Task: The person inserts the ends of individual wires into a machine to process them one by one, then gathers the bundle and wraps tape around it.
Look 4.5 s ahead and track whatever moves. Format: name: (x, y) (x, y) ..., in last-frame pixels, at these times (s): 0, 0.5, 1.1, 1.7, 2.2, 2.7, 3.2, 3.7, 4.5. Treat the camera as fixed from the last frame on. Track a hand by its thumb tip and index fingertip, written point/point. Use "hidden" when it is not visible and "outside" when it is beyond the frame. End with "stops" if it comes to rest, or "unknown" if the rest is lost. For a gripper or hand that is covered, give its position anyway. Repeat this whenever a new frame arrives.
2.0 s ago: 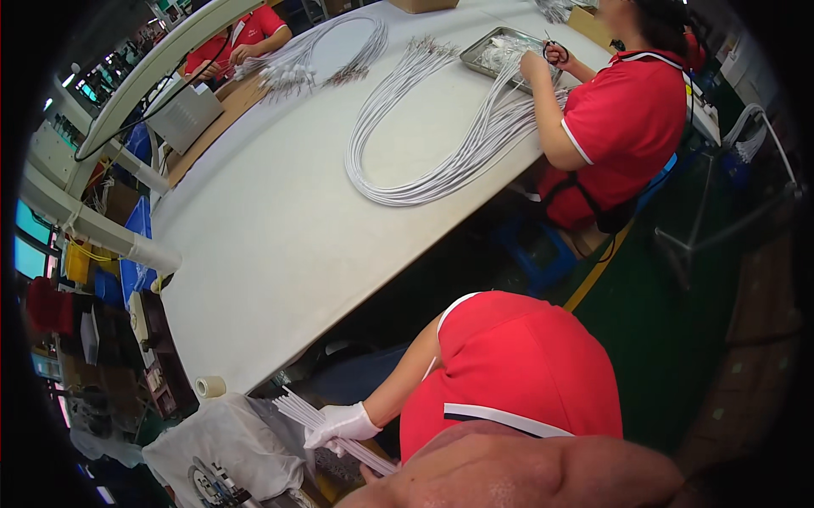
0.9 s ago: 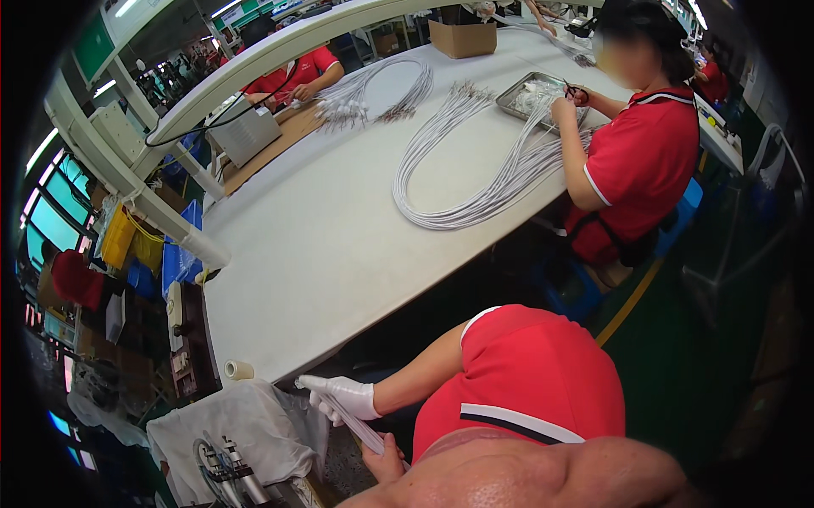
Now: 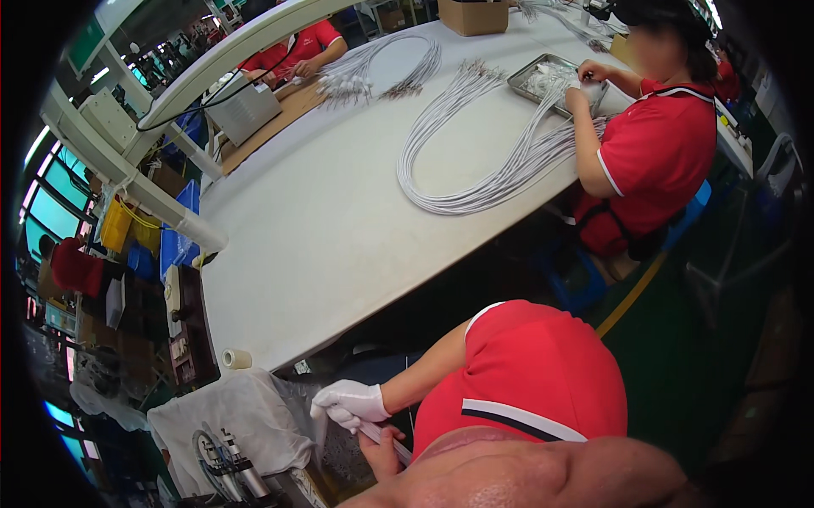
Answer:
bundle of white wires: (371, 432) (367, 435) (364, 449) outside outside outside outside stops
left hand: (388, 425)/(378, 420) (413, 445)/(398, 440) (404, 459)/(396, 462) (377, 504)/(375, 500) outside outside outside stops
right hand: (317, 401)/(316, 414) (303, 363)/(292, 375) (283, 396)/(275, 405) (268, 471)/(247, 457) outside outside outside outside outside

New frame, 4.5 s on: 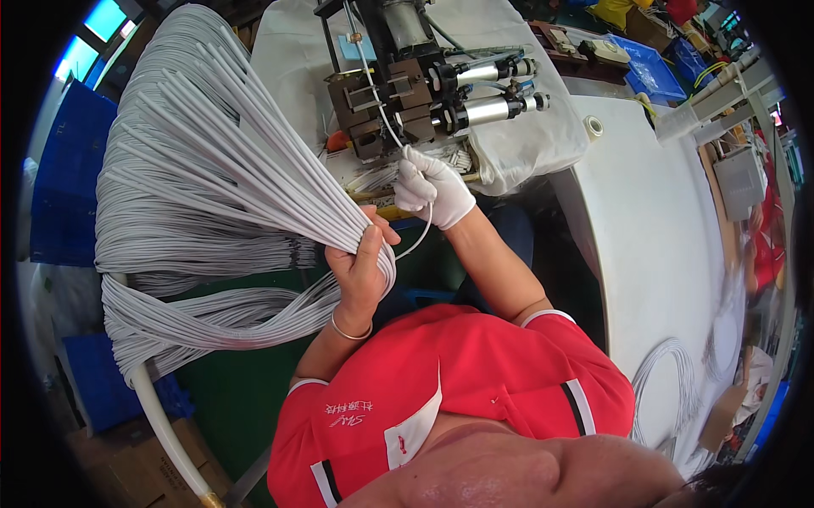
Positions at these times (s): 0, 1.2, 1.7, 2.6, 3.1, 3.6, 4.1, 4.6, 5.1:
bundle of white wires: (333, 221) (347, 206) (337, 203) (337, 201) (341, 197) (342, 198) (339, 199) (354, 194) (339, 197)
left hand: (375, 229)/(373, 210) (385, 215)/(383, 208) (372, 214)/(373, 199) (375, 207)/(372, 195) (374, 204)/(378, 194) (377, 207)/(376, 186) (375, 202)/(367, 185) (386, 207)/(386, 195) (369, 202)/(368, 190)
right hand: (413, 145)/(426, 180) (391, 185)/(384, 182) (408, 154)/(408, 174) (421, 143)/(408, 159) (402, 153)/(398, 171) (400, 137)/(397, 157) (401, 143)/(390, 157) (397, 159)/(392, 167) (403, 147)/(404, 167)

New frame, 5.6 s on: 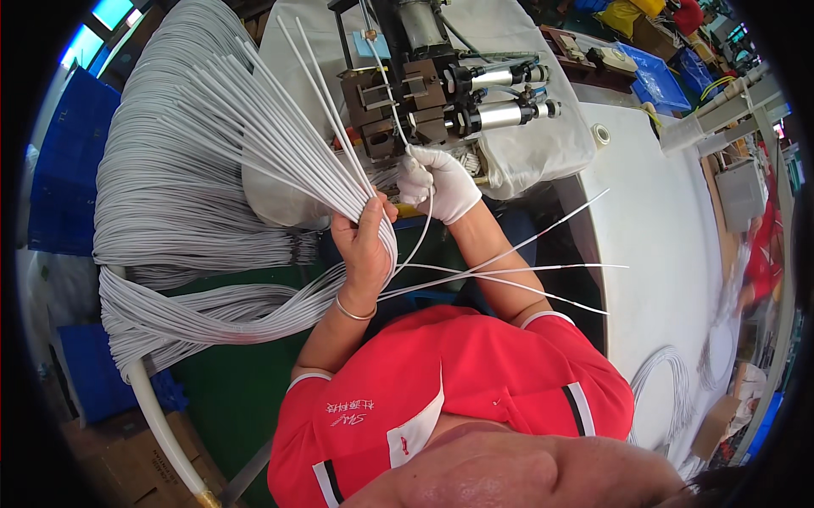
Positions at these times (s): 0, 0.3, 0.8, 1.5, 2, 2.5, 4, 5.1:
bundle of white wires: (343, 196) (344, 195) (356, 198) (353, 195) (349, 196) (362, 192) (355, 190) (356, 186)
left hand: (375, 201)/(373, 190) (376, 200)/(374, 191) (389, 207)/(380, 197) (384, 205)/(379, 195) (382, 205)/(377, 197) (393, 203)/(388, 194) (386, 198)/(383, 188) (390, 196)/(387, 185)
right hand: (417, 147)/(420, 168) (414, 146)/(413, 166) (398, 164)/(393, 178) (410, 143)/(398, 168) (419, 136)/(403, 167) (415, 150)/(407, 175) (418, 142)/(408, 166) (413, 147)/(419, 168)

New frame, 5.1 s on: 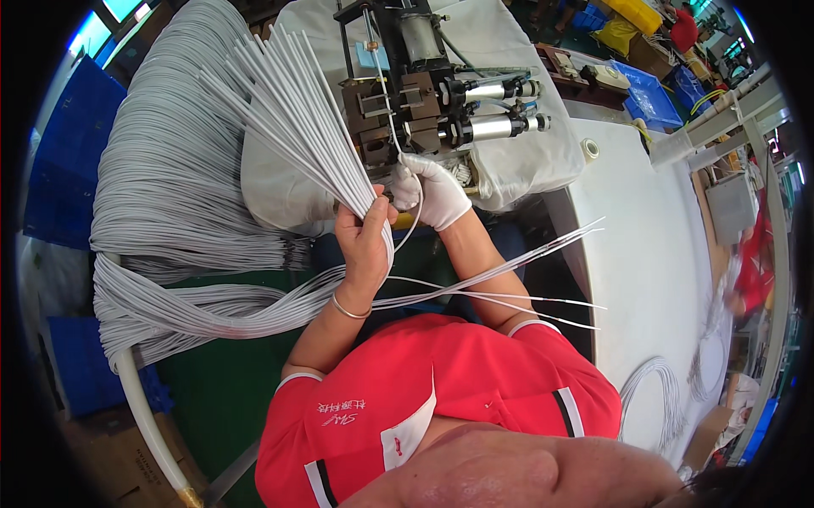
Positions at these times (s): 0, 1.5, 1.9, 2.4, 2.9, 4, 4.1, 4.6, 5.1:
right hand: (407, 155)/(412, 176) (410, 152)/(412, 171) (406, 150)/(405, 167) (436, 156)/(423, 178) (410, 165)/(405, 171) (415, 168)/(399, 179) (394, 178)/(386, 179) (408, 166)/(406, 177) unknown

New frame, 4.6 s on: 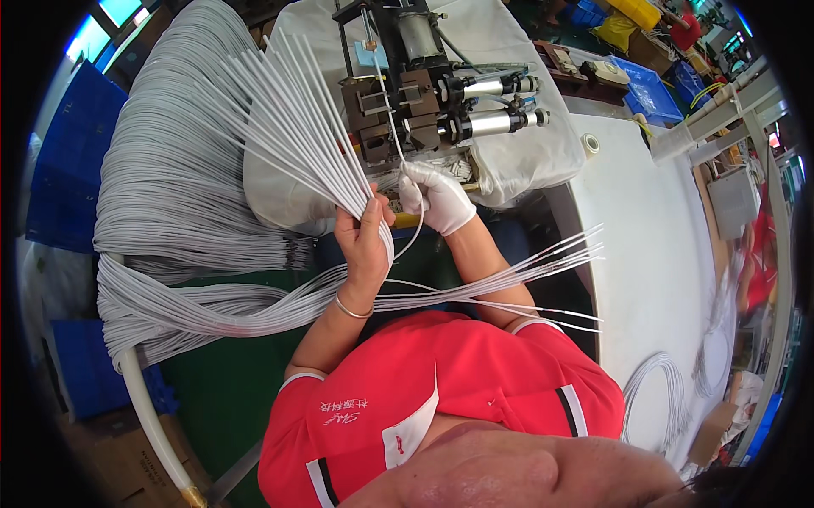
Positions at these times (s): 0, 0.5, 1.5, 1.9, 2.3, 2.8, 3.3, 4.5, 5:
bundle of white wires: (351, 193) (350, 195) (354, 195) (368, 196) (356, 195) (362, 187) (368, 180) (349, 192) (353, 195)
left hand: (374, 202)/(374, 189) (375, 202)/(376, 193) (382, 203)/(379, 195) (397, 208)/(393, 200) (384, 201)/(382, 195) unknown

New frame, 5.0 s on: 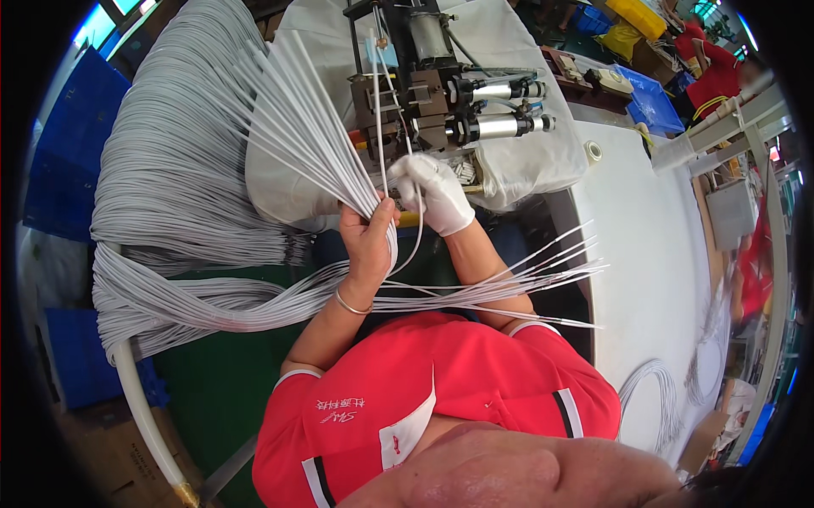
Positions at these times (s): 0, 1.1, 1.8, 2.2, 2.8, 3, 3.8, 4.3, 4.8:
right hand: (416, 156)/(399, 174) (430, 138)/(411, 158) (402, 167)/(393, 176) (411, 143)/(403, 163) (414, 139)/(406, 156) (408, 147)/(385, 161) (416, 159)/(413, 171) (414, 152)/(414, 169) (436, 160)/(415, 170)

